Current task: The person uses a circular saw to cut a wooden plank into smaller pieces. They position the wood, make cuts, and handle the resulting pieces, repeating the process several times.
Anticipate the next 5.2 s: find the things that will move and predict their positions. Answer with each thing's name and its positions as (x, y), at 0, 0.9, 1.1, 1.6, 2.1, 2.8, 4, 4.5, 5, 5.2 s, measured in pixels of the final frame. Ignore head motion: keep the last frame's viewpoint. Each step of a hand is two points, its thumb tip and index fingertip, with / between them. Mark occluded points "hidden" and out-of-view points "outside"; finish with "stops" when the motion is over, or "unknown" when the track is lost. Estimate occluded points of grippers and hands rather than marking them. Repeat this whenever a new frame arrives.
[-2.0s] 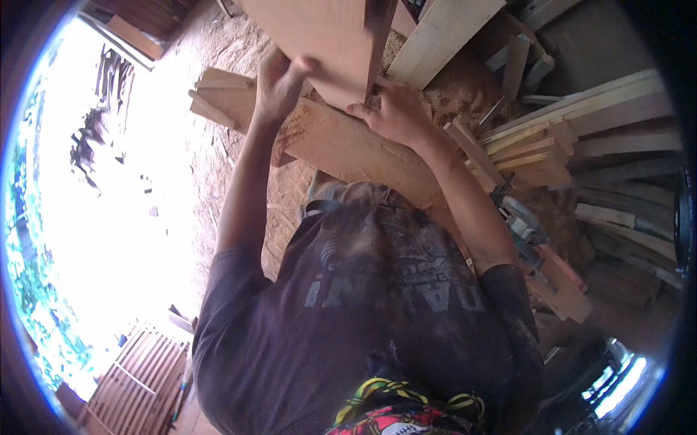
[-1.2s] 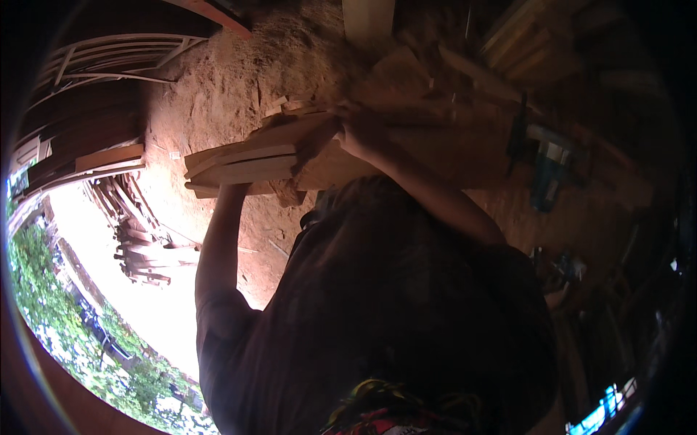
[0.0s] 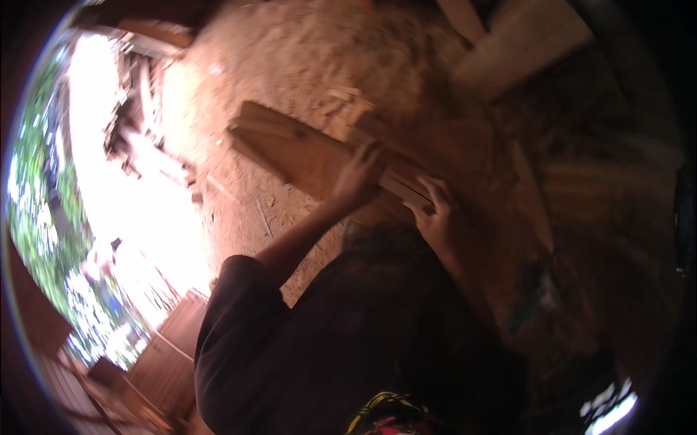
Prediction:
wooden plank with slotted end: (394, 174) (397, 152) stops
teal circular saw with wooden guide: (536, 296) (533, 312) (534, 311) (536, 306) (523, 328) (433, 287) (432, 249) (426, 244) stops
left hand: (379, 178)/(386, 154) (388, 227)/(370, 214) (385, 230)/(370, 219) (395, 233)/(390, 226) (526, 295)/(534, 275) (516, 283)/(508, 260) (394, 192)/(361, 179) (380, 184)/(359, 179) (391, 186)/(389, 196) (386, 184)/(384, 196)
right hand: (410, 201)/(420, 176) (541, 296)/(548, 288) (535, 308)/(547, 299) (534, 313)/(546, 298) (525, 300)/(534, 282) (439, 301)/(442, 281) (423, 312)/(424, 285) (423, 310)/(422, 290) (419, 309)/(416, 288) (418, 307)/(415, 288)

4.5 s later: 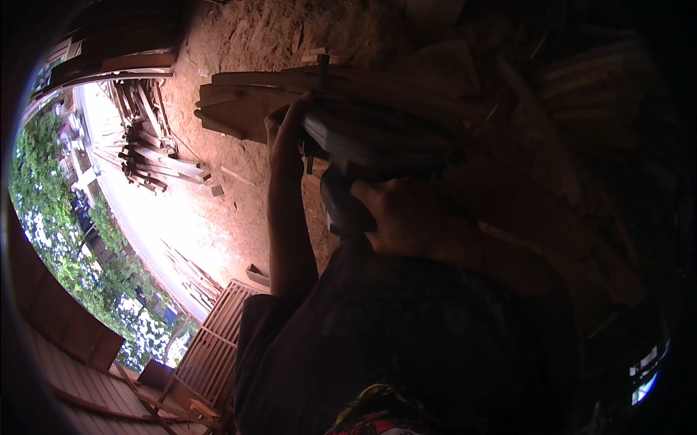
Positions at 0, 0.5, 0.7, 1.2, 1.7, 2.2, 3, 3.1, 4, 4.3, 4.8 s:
teal circular saw with wooden guide: (368, 150) (362, 147) (362, 147) (358, 146) (354, 145) (351, 145) (342, 139) (340, 139) (335, 135) stops
left hand: (303, 101)/(298, 109) (297, 93)/(310, 108) (295, 94)/(307, 110) (288, 93)/(300, 104) (283, 98)/(291, 105) (278, 104)/(290, 105) (293, 119)/(289, 101) (293, 118)/(288, 101) (288, 112)/(284, 101) stops
right hand: (373, 227)/(365, 201) (367, 227)/(359, 201) (365, 225)/(358, 200) (361, 223)/(353, 200) (357, 222)/(348, 199) (353, 221)/(346, 200) (342, 213)/(336, 193) (342, 214)/(335, 193) (336, 212)/(330, 188) (334, 212)/(328, 190) (331, 214)/(325, 191)

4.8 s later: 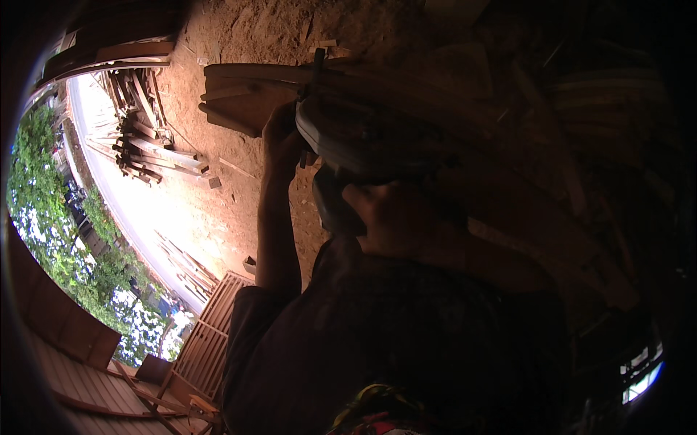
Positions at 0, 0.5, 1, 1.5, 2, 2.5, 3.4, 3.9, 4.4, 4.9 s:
teal circular saw with wooden guide: (363, 147) (361, 146) (358, 144) (360, 145) (361, 147) (357, 148) (352, 146) (343, 143) (306, 126) (276, 149)
left hand: (308, 116)/(302, 102) (307, 117)/(300, 102) (316, 117)/(293, 66) (298, 95)/(300, 88) (295, 95)/(300, 95) (293, 93)/(297, 96) (287, 91)/(295, 96) (277, 92)/(286, 94) (233, 86)/(252, 83) (186, 142)/(197, 124)
right hand: (361, 229)/(357, 205) (359, 227)/(354, 204) (356, 227)/(351, 201) (358, 225)/(354, 202) (357, 230)/(352, 203) (352, 232)/(352, 204) (344, 228)/(345, 202) (337, 224)/(335, 199) (295, 198)/(285, 172) (291, 215)/(277, 203)

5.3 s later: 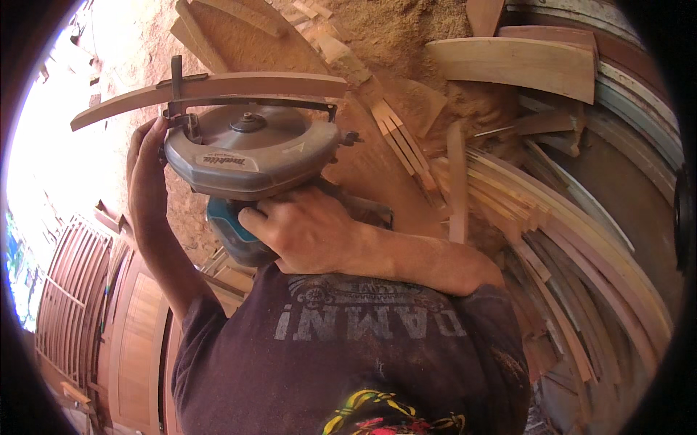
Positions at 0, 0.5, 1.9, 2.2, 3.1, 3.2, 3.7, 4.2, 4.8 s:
wooden plank with slotted end: (381, 114) (381, 114) (381, 114) (381, 114) (381, 114) (381, 114) (381, 114) (316, 79) (350, 164)
teal circular saw with wooden guide: (251, 163) (253, 165) (431, 268) (427, 264) stops
left hand: (156, 120)/(168, 117) (156, 124)/(170, 118) (282, 165)/(272, 139) (287, 176)/(277, 158) (280, 70)/(275, 37) (277, 62)/(274, 34) (267, 41)/(264, 30) (268, 46)/(268, 36) (352, 163)/(374, 100)
right hand: (278, 245)/(256, 218) (277, 243)/(264, 224) (421, 274)/(435, 263) (418, 275)/(432, 265) (419, 277)/(436, 264) (420, 269)/(436, 258) (382, 228)/(396, 213) (343, 140)/(373, 113) (372, 269)/(422, 233)

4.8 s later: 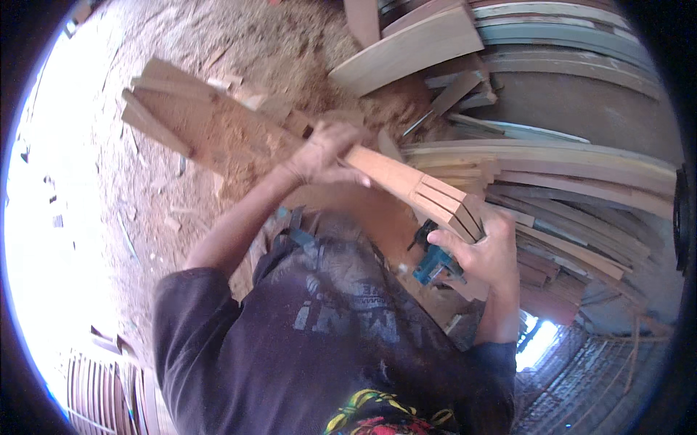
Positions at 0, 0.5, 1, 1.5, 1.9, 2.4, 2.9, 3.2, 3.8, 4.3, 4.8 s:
wooden plank with slotted end: (387, 174) (476, 185) (583, 115) (489, 105) (489, 111) (478, 112) (452, 92) (440, 69) (395, 44) stops
left hand: (363, 187)/(360, 134) (437, 212)/(423, 156) (641, 191)/(601, 132) (545, 98)/(513, 109) (542, 112)/(510, 120) (534, 121)/(502, 110) (634, 107)/(618, 59) (547, 71)/(534, 43) (340, 106)/(338, 86) (357, 117)/(351, 104) (462, 200)/(466, 191)
right hand: (431, 235)/(449, 197) (526, 287)/(570, 241) (567, 211)/(596, 171) (506, 191)/(519, 165) (506, 192)/(522, 171) (497, 183)/(509, 163) (394, 209)/(390, 199) (405, 209)/(398, 202) (398, 214)/(393, 209) (394, 233)/(386, 236) (441, 281)/(436, 279)

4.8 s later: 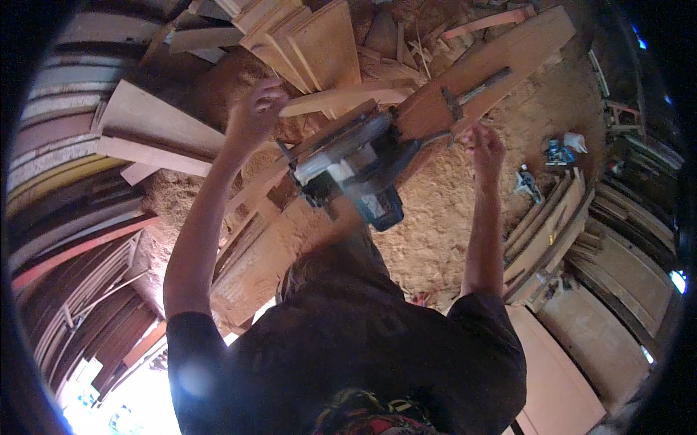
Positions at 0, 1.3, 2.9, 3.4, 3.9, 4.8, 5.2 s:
plain wooden plank: (343, 100) (255, 105) (165, 262) (166, 241) (170, 260) (226, 284) (238, 280)
left hand: (285, 97)/(278, 82) (259, 103)/(251, 84) unknown
right hand: (471, 123)/(471, 123) (459, 99)/(470, 102) (184, 334)/(171, 318) (180, 330)/(167, 314) (195, 321)/(185, 304) (219, 306)/(219, 283) (200, 309)/(209, 297)

